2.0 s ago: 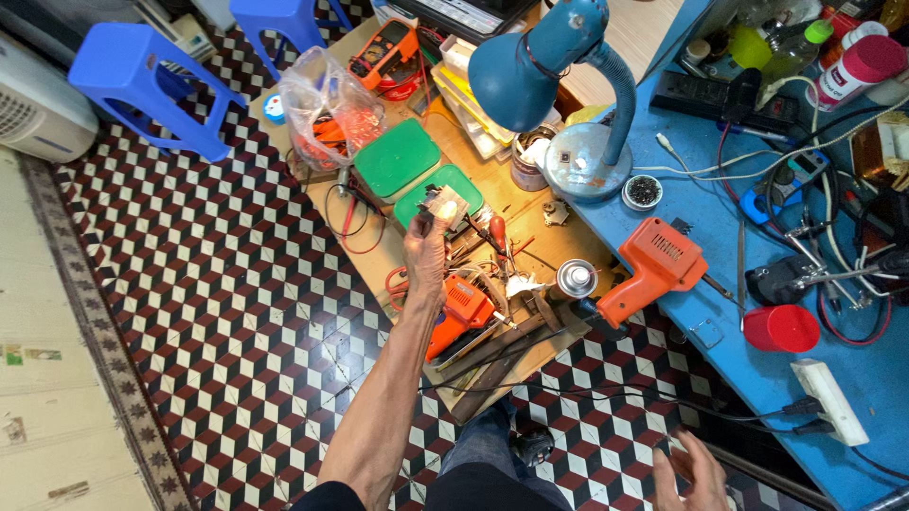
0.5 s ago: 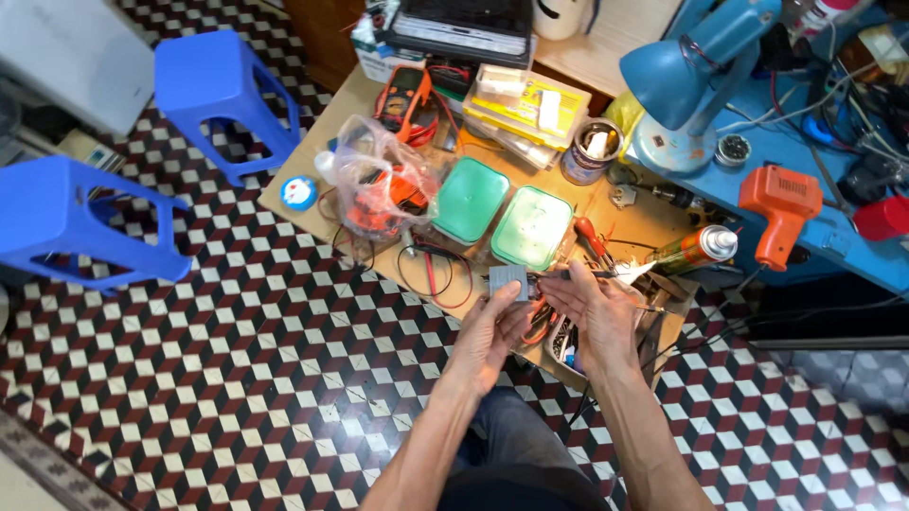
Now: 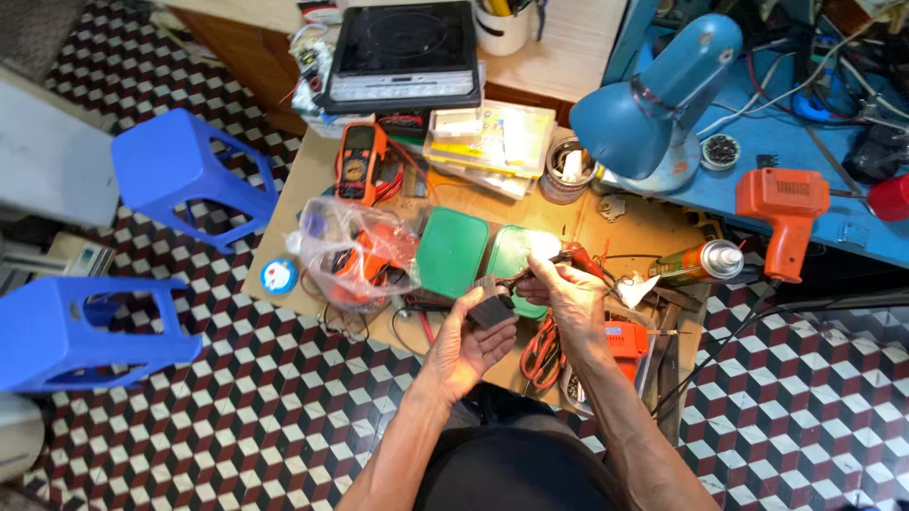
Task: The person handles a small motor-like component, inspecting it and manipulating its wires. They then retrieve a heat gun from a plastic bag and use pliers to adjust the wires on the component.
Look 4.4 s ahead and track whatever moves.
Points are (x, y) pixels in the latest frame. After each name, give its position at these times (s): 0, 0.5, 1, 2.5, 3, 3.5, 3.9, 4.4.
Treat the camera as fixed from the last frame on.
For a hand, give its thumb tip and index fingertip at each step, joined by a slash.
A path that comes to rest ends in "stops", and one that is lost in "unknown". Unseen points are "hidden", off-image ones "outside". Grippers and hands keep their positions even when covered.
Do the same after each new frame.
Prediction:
small metal transformer with copper prongs: (491, 305) (478, 255) (493, 236) (513, 230) (507, 236) (507, 245) (515, 257) (518, 267)
left hand: (473, 295)/(496, 301) (470, 255)/(479, 258) (494, 256)/(481, 221) (506, 221)/(508, 227) (497, 214)/(505, 240) (497, 239)/(500, 243) (512, 253)/(509, 252) (518, 260)/(513, 261)
right hand: (537, 261)/(529, 272) (533, 228)/(516, 236) (528, 232)/(517, 235) (563, 232)/(550, 243) (560, 265)/(552, 267) (543, 263)/(535, 268) (541, 270)/(535, 275) (547, 291)/(541, 295)

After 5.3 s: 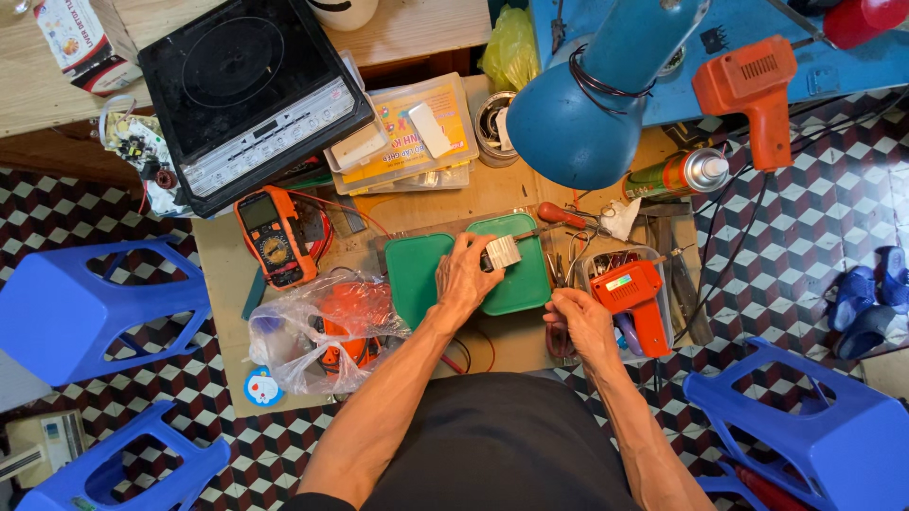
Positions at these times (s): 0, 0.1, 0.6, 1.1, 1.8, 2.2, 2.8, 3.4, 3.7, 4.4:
small metal transformer with copper prongs: (500, 253) (500, 254) (504, 243) (480, 225) (488, 221) (486, 221) stops
left hand: (499, 273)/(493, 240) (500, 272)/(494, 237) (507, 259)/(501, 230) (491, 242)/(466, 220) (502, 238)/(473, 211) (500, 239)/(470, 211) (498, 241)/(468, 213) stops
right hand: (560, 295)/(552, 293) (559, 298)/(553, 294) (557, 302)/(551, 299) (529, 261)/(527, 249) (515, 237)/(513, 216) (513, 238)/(510, 215) (511, 241)/(508, 217) (501, 246)/(497, 223) (500, 251)/(499, 224) (517, 249)/(514, 223)

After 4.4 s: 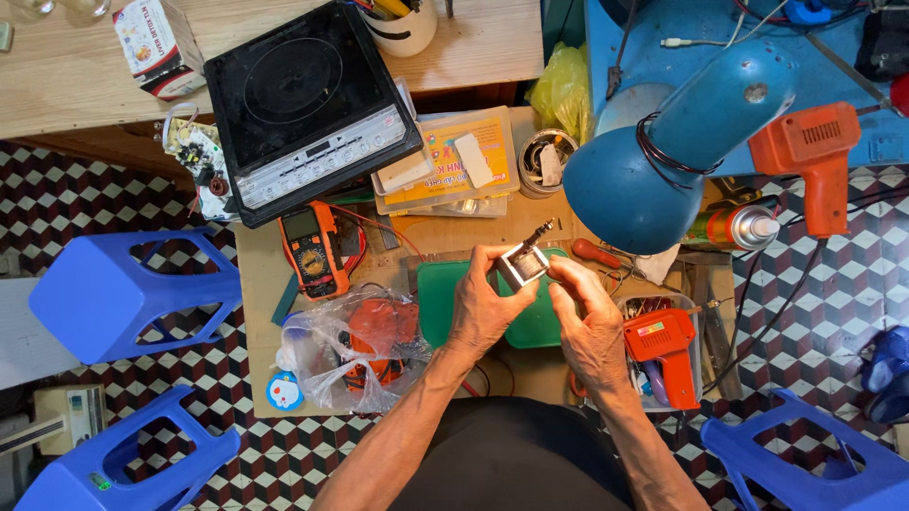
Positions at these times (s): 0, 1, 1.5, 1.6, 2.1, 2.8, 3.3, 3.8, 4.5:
small metal transformer with copper prongs: (524, 264) (532, 270) (532, 271) (532, 272) (538, 271) (537, 274) (525, 288) (517, 288) (525, 282)
left hand: (535, 282)/(510, 253) (540, 290)/(517, 258) (542, 291)/(520, 259) (542, 292)/(519, 258) (547, 292)/(525, 260) (548, 294)/(522, 259) (515, 287)/(519, 287) (501, 274)/(515, 275) (516, 277)/(516, 280)
right hand: (556, 290)/(555, 262) (549, 286)/(553, 259) (552, 287)/(554, 261) (553, 286)/(553, 262) (557, 290)/(556, 266) (557, 291)/(559, 267) (587, 290)/(574, 281) (586, 305)/(573, 292) (591, 314)/(579, 302)

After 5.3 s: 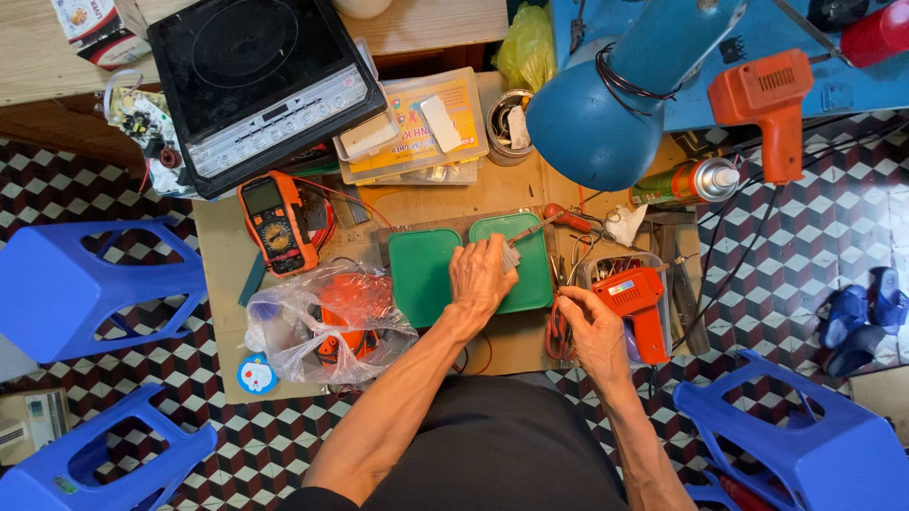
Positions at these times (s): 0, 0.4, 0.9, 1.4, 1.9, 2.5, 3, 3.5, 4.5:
clear plastic bag of orange parts: (331, 324) (331, 324) (331, 324) (331, 324) (355, 327) (365, 322) (347, 324) (368, 305) (365, 310)
left hand: (507, 270)/(499, 243) (515, 267)/(498, 225) (443, 331)/(447, 345) (370, 367)/(342, 366) (350, 393)/(339, 384) (319, 393)/(278, 370) (286, 398)/(245, 370) (367, 389)/(352, 387) (383, 386)/(382, 384)
right hand: (564, 301)/(561, 292) (559, 314)/(557, 304) (535, 336)/(525, 348) (455, 344)/(449, 326) (393, 305)/(384, 290) (378, 331)/(391, 341) (387, 305)/(393, 307) (375, 312)/(389, 290) (368, 285)/(369, 283)

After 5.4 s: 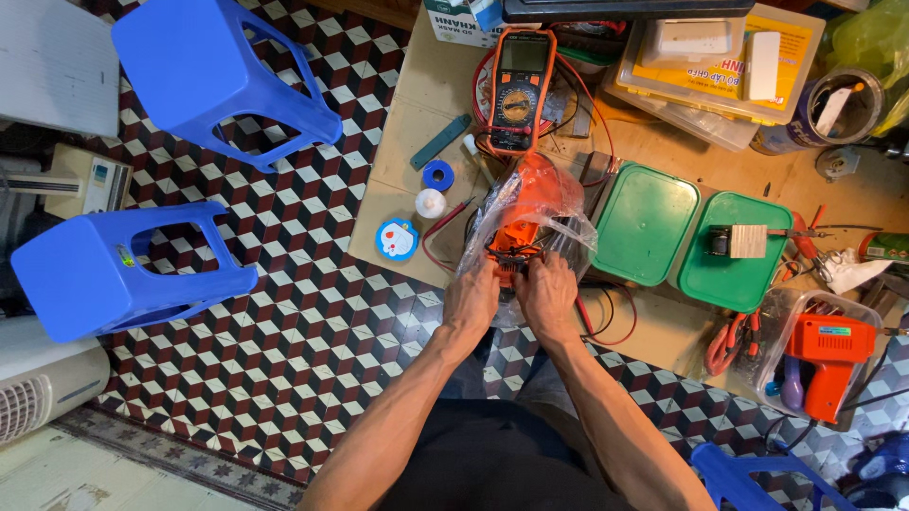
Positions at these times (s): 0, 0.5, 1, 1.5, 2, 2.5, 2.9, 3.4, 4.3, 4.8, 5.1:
narrow black strip: hidden hidden hidden (531, 261) (737, 205) (699, 166) (715, 175) (738, 172) (775, 205) (770, 204) (695, 196)
small dark flat tab: hidden hidden (533, 275) (574, 271) (682, 225) (803, 173) (797, 175) (820, 176) (867, 229) (854, 224) (771, 213)
left hand: (498, 279)/(492, 263) (502, 271)/(498, 269) (500, 273)/(492, 261) (523, 278)/(513, 267) (730, 220)/(713, 210) (707, 179)/(691, 172) (726, 185)/(705, 178) (748, 184)/(725, 179) (782, 218)/(761, 206) (776, 216)/(757, 204) (699, 209)/(683, 198)
right hand: (517, 276)/(529, 270) (536, 272)/(533, 278) (545, 278)/(541, 277) (579, 279)/(575, 265) (860, 268)/(854, 252) (825, 182)/(796, 181) (810, 182)/(783, 189) (829, 188)/(818, 179) (871, 246)/(844, 242) (873, 239)/(841, 241) (790, 223)/(762, 231)

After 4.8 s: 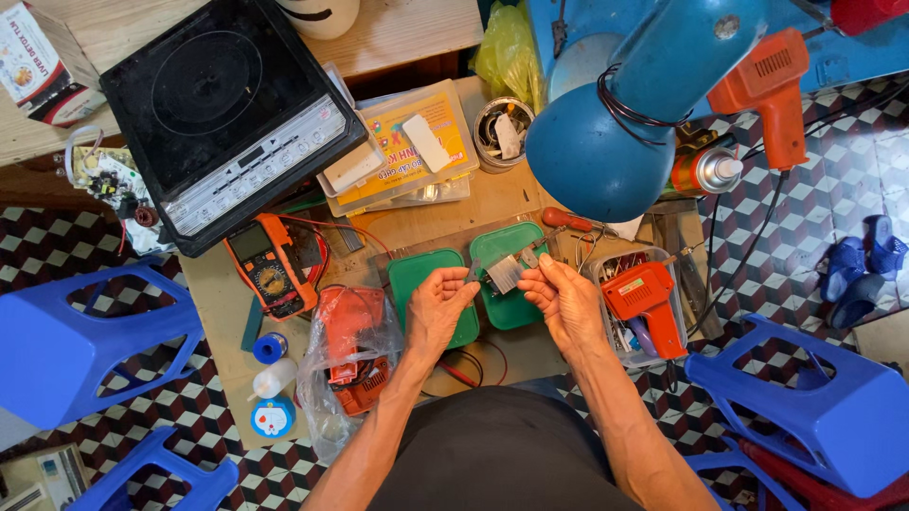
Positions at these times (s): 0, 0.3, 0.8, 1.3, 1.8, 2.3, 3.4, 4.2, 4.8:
clear plastic bag of orange parts: (349, 363) (349, 363) (349, 363) (349, 363) (351, 377) (350, 379) (356, 372) (348, 367) (369, 350)
narrow black strip: (473, 270) (435, 279) (403, 300) (415, 302) (415, 302) (415, 302) hidden hidden hidden
small dark flat tab: (528, 257) (469, 287) (419, 302) (419, 302) (419, 302) (419, 302) hidden hidden hidden
orange soldering gun casing half: hidden hidden hidden (321, 349) (313, 391) (313, 423) (420, 342) (409, 327) (409, 327)
left hand: (475, 286)/(466, 274) (439, 295)/(430, 285) (407, 309)/(396, 305) (304, 430)/(277, 429) (305, 433)/(300, 427) (292, 430)/(276, 418) (289, 430)/(280, 418) (317, 439)/(274, 431) (328, 454)/(296, 434)
right hand: (549, 259)/(536, 265) (487, 284)/(481, 294) (436, 300)/(430, 308) (398, 393)/(393, 384) (324, 405)/(321, 390) (353, 432)/(348, 416) (435, 403)/(431, 391) (429, 415)/(425, 401) (379, 400)/(381, 391)

